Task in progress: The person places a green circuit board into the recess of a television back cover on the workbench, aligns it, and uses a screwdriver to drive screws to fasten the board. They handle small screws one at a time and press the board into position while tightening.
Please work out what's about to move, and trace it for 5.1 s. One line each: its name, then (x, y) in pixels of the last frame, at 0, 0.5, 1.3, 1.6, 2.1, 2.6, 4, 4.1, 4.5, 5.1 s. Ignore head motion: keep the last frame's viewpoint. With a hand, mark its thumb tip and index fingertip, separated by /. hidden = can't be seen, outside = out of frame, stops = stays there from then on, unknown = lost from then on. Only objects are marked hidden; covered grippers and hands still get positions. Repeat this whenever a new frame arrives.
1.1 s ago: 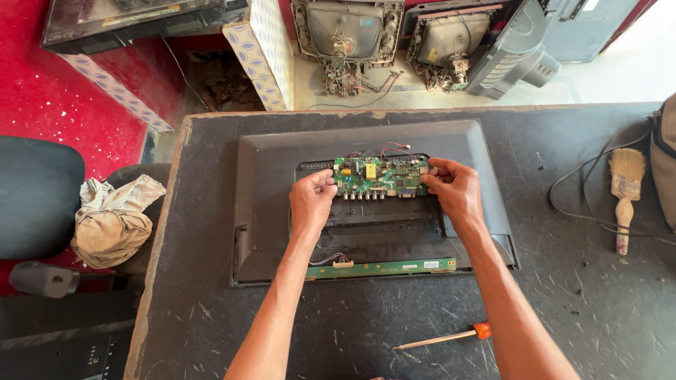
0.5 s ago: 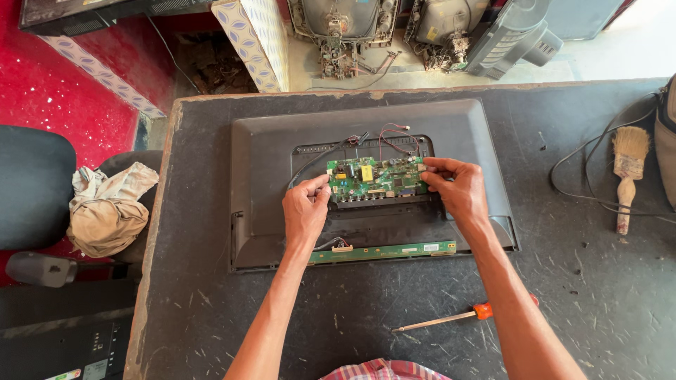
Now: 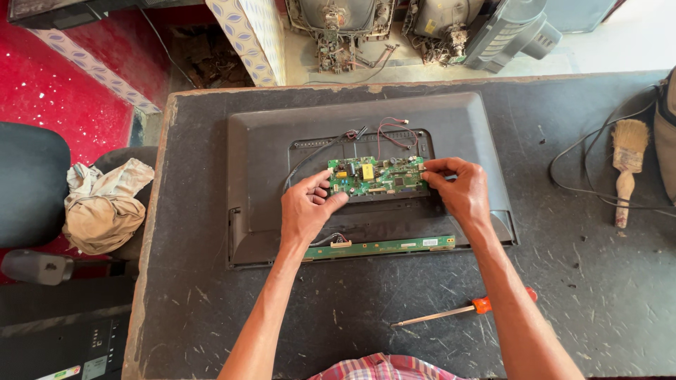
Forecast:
orange-handled screwdriver: (470, 308) (470, 308) (470, 308) (470, 308) (470, 308) (470, 308) (475, 310) (469, 311) (443, 298) (450, 273)
left hand: (342, 198)/(328, 170) (340, 209)/(330, 169) (337, 212)/(326, 163) (337, 212)/(328, 165) (334, 213)/(325, 164) (306, 237)/(293, 207) (265, 314)/(264, 308) (270, 308)/(269, 302) (327, 270)/(329, 264) (335, 238)/(340, 236)
right hand: (425, 175)/(427, 164) (426, 173)/(429, 165) (432, 181)/(429, 165) (422, 199)/(432, 163) (424, 199)/(432, 165) (570, 264)/(573, 253) (501, 318)/(499, 298) (494, 321)/(493, 300) (483, 320)/(496, 303) (507, 290)/(540, 275)

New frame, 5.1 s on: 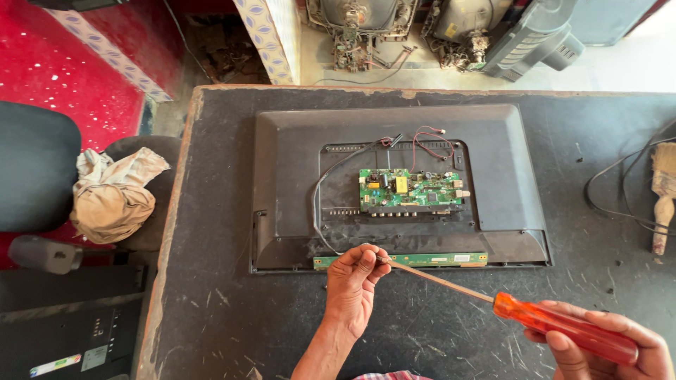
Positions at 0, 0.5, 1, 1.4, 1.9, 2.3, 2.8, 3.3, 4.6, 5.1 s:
orange-handled screwdriver: (501, 303) (524, 295) (581, 272) (610, 244) (571, 199) (554, 190) (539, 182) (517, 166) (518, 178) (522, 176)
small black screw: (381, 259) (402, 241) (445, 225) (469, 205) (469, 192) (462, 189) hidden hidden hidden hidden
left hand: (370, 253)/(375, 251) (392, 235)/(398, 236) (434, 220)/(440, 216) (460, 231)/(452, 205) (438, 209)/(452, 174) (435, 211)/(451, 174) (436, 212)/(453, 175) (435, 212)/(452, 177) stops
right hand: (561, 325)/(599, 313) (578, 319)/(585, 302) (654, 303)/(639, 303) outside/(651, 274) (617, 214)/outside (590, 200)/(672, 164) (565, 189)/(630, 138) (521, 166)/(574, 104) (507, 172)/(565, 112) (507, 170)/(573, 113)

